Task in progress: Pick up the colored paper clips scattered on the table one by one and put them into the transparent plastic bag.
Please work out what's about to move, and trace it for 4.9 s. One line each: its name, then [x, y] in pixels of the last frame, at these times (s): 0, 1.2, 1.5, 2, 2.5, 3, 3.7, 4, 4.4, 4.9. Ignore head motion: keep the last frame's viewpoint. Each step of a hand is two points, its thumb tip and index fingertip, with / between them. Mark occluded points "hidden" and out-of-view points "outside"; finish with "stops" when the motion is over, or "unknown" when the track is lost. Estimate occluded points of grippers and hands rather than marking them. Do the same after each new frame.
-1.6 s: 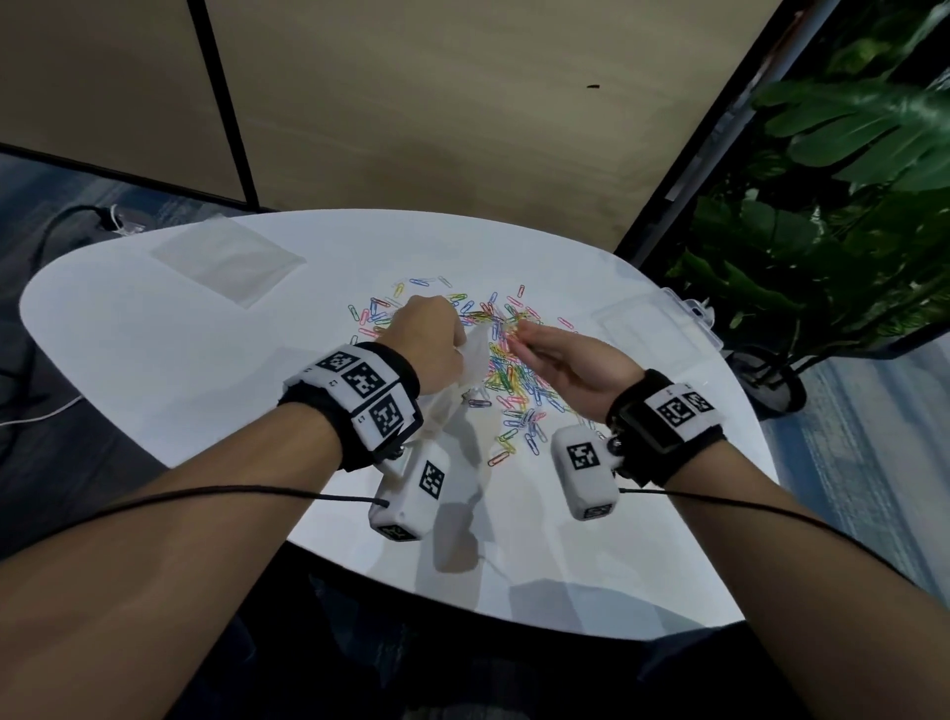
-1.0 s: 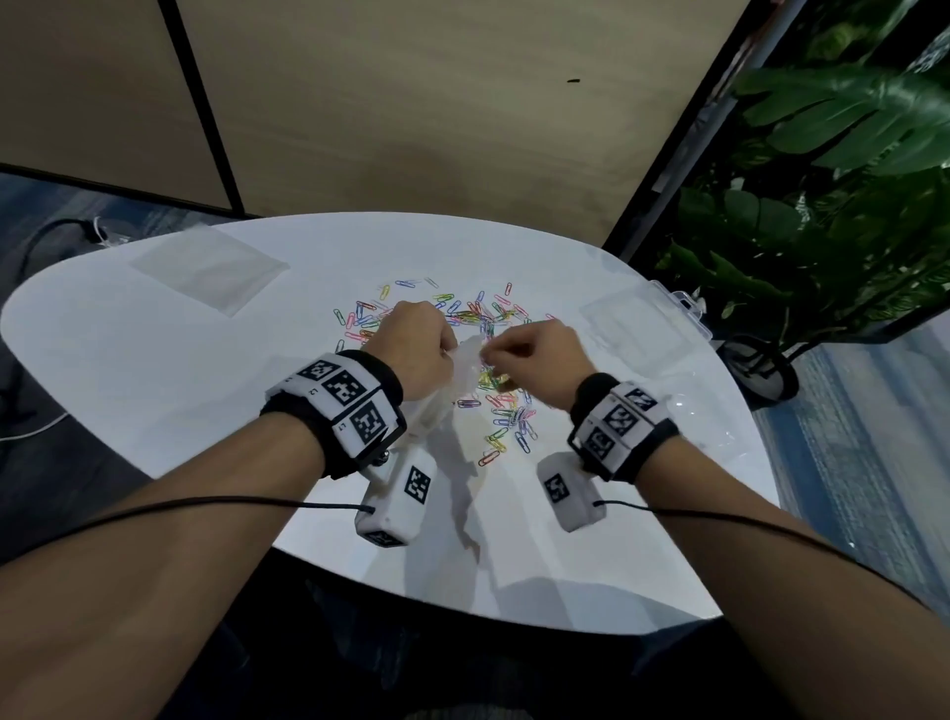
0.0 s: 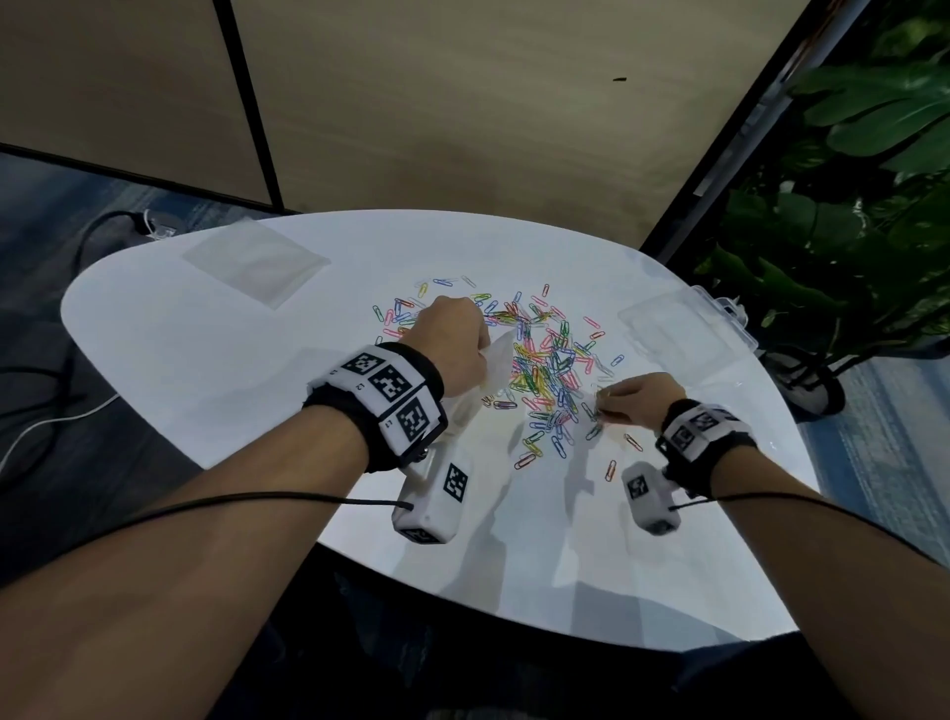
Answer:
transparent plastic bag: [487, 379] [491, 381] [489, 382] [471, 384] [485, 381] [478, 376] [448, 386] [454, 385] [474, 375] [475, 397]
pile of colored paper clips: [537, 364] [537, 364] [546, 364] [535, 348] [531, 364] [531, 364] [509, 353] [513, 349] [533, 336] [533, 336]
left hand: [470, 350]/[487, 348] [472, 352]/[487, 349] [468, 354]/[484, 353] [454, 349]/[471, 343] [463, 353]/[484, 356] [458, 349]/[476, 342] [421, 346]/[441, 339] [431, 348]/[451, 341] [449, 352]/[469, 354] [471, 353]/[488, 350]
right hand: [597, 404]/[600, 404] [621, 490]/[629, 413] [561, 454]/[577, 417] [551, 409]/[539, 410] [541, 344]/[533, 344] [562, 379]/[564, 365] [526, 402]/[536, 365] [549, 392]/[543, 399] [539, 328]/[529, 328] [510, 363]/[490, 355]

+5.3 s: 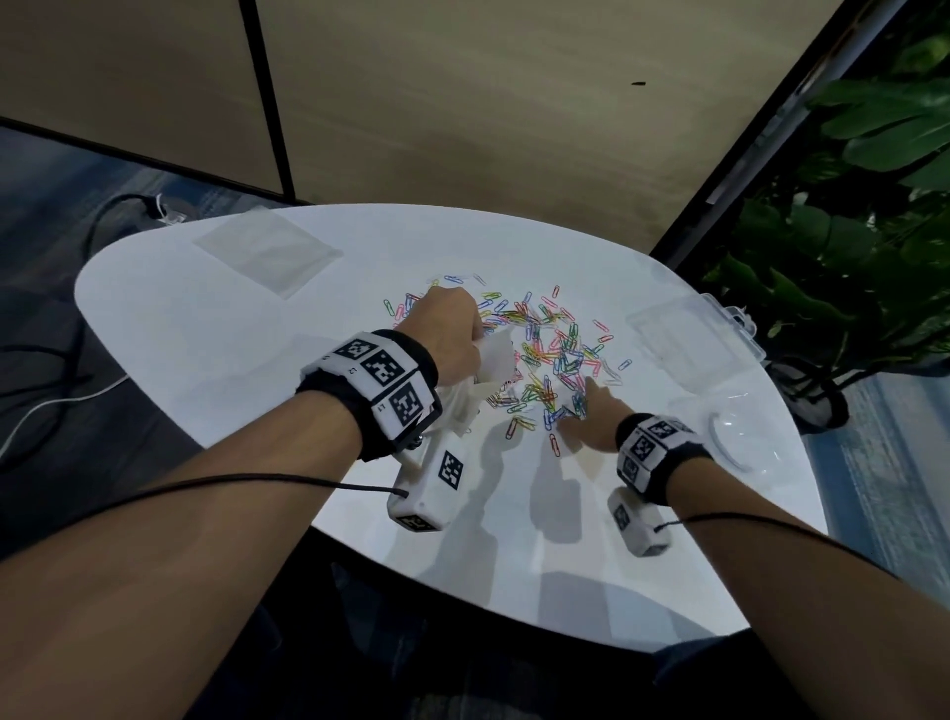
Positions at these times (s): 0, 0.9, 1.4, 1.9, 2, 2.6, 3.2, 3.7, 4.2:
transparent plastic bag: [482, 374] [493, 372] [477, 397] [433, 360] [410, 354] [397, 362] [432, 379] [423, 399] [418, 370]
pile of colored paper clips: [545, 356] [545, 356] [545, 356] [545, 356] [511, 355] [490, 330] [522, 314] stops
left hand: [459, 347]/[480, 346] [467, 351]/[487, 353] [480, 349]/[494, 344] [400, 309]/[427, 312] [382, 314]/[403, 313] [384, 335]/[406, 334] [423, 350]/[427, 359] [436, 351]/[453, 343] [399, 333]/[420, 331]
right hand: [560, 421]/[587, 379] [556, 357]/[556, 352] [507, 366]/[486, 373] [557, 460]/[579, 394] [535, 442]/[558, 394] [516, 390]/[509, 396] [473, 338]/[468, 335] [455, 369]/[451, 385] [512, 442]/[534, 376]

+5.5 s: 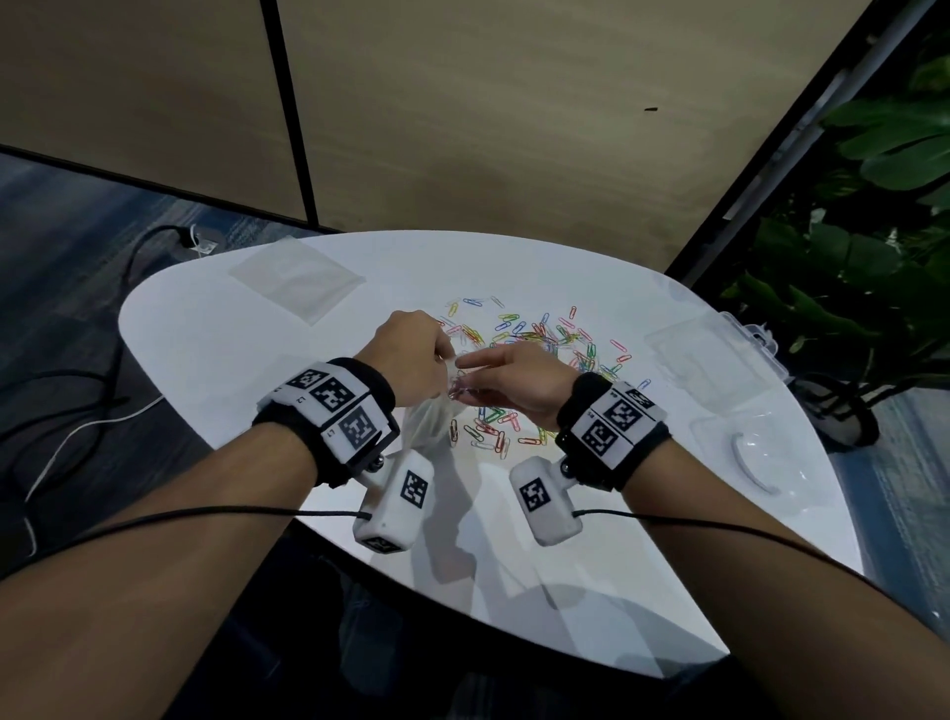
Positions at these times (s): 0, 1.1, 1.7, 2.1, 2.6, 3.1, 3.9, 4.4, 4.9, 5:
transparent plastic bag: [432, 416] [422, 393] [434, 391] [417, 402] [382, 392] [370, 389] [373, 404] [335, 372] stops
pile of colored paper clips: [537, 341] [512, 362] [477, 387] [477, 387] [497, 363] [507, 351] [524, 348] [524, 348] [511, 349] [512, 350]
left hand: [434, 364]/[453, 358] [398, 355]/[419, 353] [410, 357]/[430, 358] [403, 354]/[424, 351] [350, 352]/[376, 354] [342, 353]/[369, 352] [372, 351]/[384, 343] [301, 338]/[321, 335] stops
right hand: [471, 386]/[460, 372] [511, 406]/[502, 396] [503, 343]/[490, 339] [448, 351]/[438, 345] [457, 441]/[518, 390] [483, 384]/[476, 389] [395, 365]/[385, 357] [418, 318]/[411, 317] [433, 393]/[417, 363] [445, 386]/[439, 382]

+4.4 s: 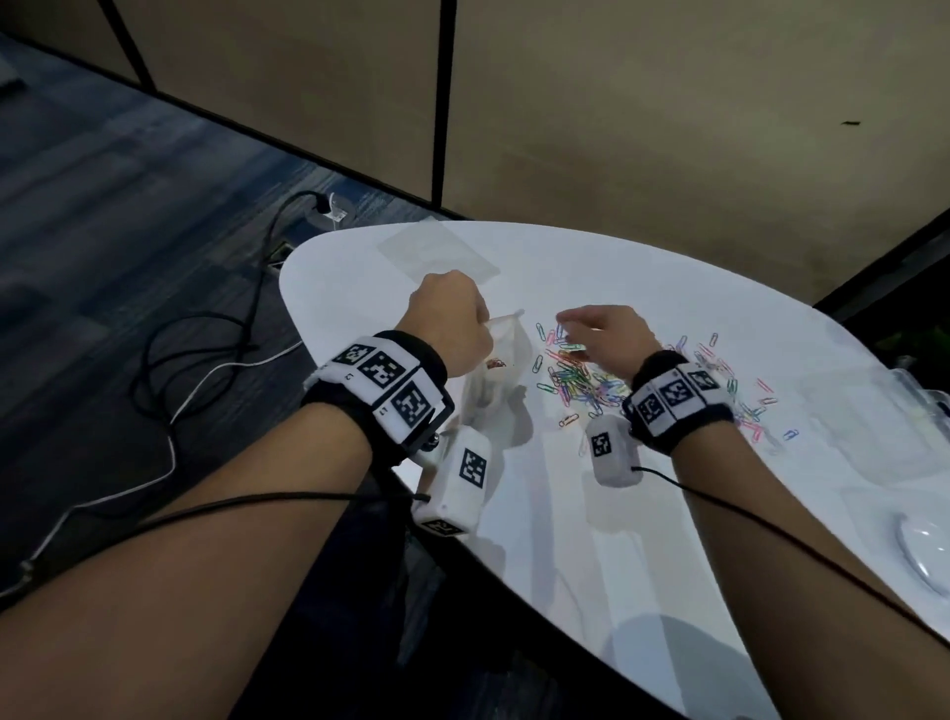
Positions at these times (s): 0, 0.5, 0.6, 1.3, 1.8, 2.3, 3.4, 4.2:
transparent plastic bag: [491, 367] [486, 368] [491, 370] [507, 375] [501, 367] [509, 372] [544, 399] [564, 393]
pile of colored paper clips: [591, 380] [662, 372] [662, 373] [689, 373] [689, 373] [671, 373] [747, 405] [747, 405]
left hand: [467, 328]/[482, 327] [465, 326]/[481, 322] [470, 330]/[487, 327] [488, 339]/[507, 350] [480, 335]/[501, 343] [487, 336]/[508, 337] [549, 343]/[562, 341] [555, 345]/[569, 344]
right hand: [568, 323]/[557, 319] [556, 400]/[543, 365] [571, 395]/[564, 389] [562, 314]/[556, 307] [555, 366]/[548, 353] [611, 413]/[605, 390] [570, 360]/[556, 350] [640, 358]/[586, 357]

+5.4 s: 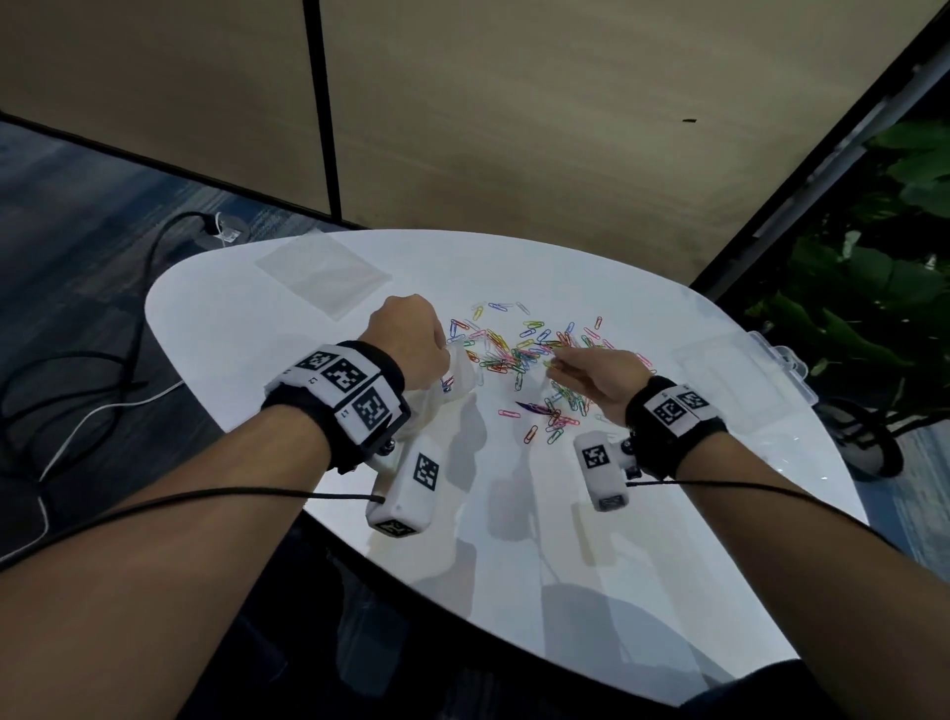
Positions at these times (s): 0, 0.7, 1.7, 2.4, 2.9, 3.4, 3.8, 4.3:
transparent plastic bag: [448, 386] [461, 384] [473, 388] [455, 411] [469, 389] [471, 393] [486, 401] [547, 404]
pile of colored paper clips: [534, 364] [534, 364] [561, 359] [574, 357] [574, 357] [558, 352] [562, 353] [588, 351]
left hand: [435, 346]/[446, 353] [439, 347]/[455, 354] [456, 353]/[469, 375] [467, 364]/[481, 374] [451, 354]/[472, 361] [457, 361]/[475, 365] [476, 361]/[492, 367] [527, 374]/[546, 389]
right hand: [558, 355]/[557, 361] [515, 358]/[505, 355] [594, 402]/[584, 403] [489, 389]/[476, 374] [528, 389]/[510, 382] [591, 411]/[580, 381] [608, 403]/[601, 406] [585, 373]/[577, 368]

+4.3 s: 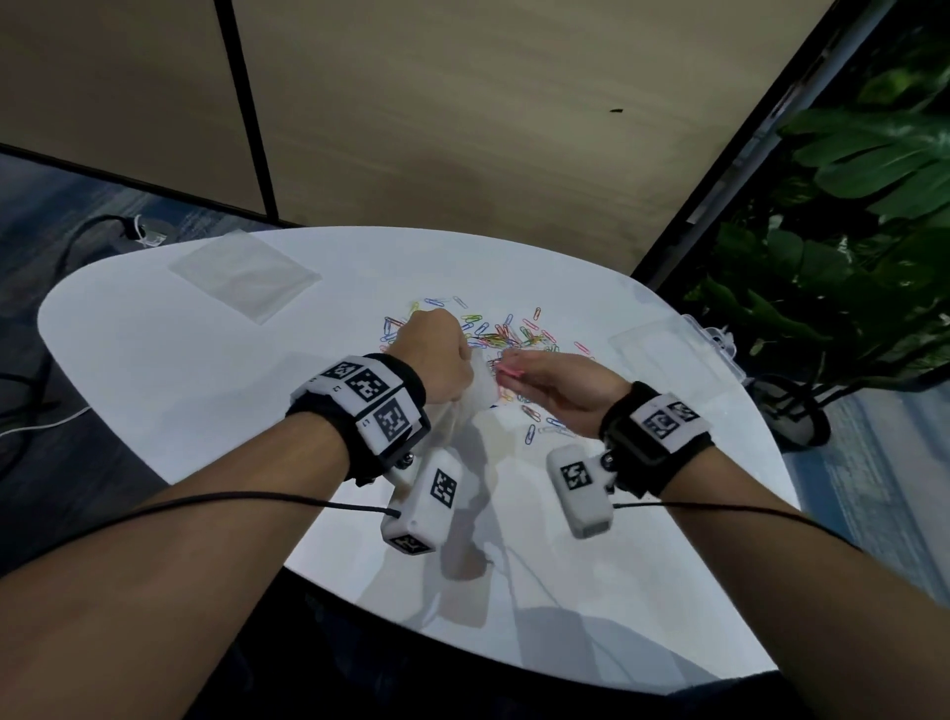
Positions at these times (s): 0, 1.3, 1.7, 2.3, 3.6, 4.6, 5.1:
transparent plastic bag: [469, 398] [423, 399] [428, 401] [446, 401] [428, 401] [432, 400] [403, 388]
pile of colored paper clips: [512, 341] [505, 348] [504, 341] [511, 349] [504, 344] [509, 385] [509, 385]
left hand: [449, 368]/[467, 383] [394, 356]/[412, 361] [406, 359]/[424, 363] [432, 358]/[448, 363] [415, 357]/[434, 361] [423, 350]/[440, 351] [385, 339]/[402, 348]
right hand: [510, 364]/[502, 360] [514, 388]/[536, 363] [516, 368]/[511, 374] [550, 332]/[543, 333] [540, 378]/[534, 382] [457, 351]/[446, 355] [545, 356]/[549, 324]

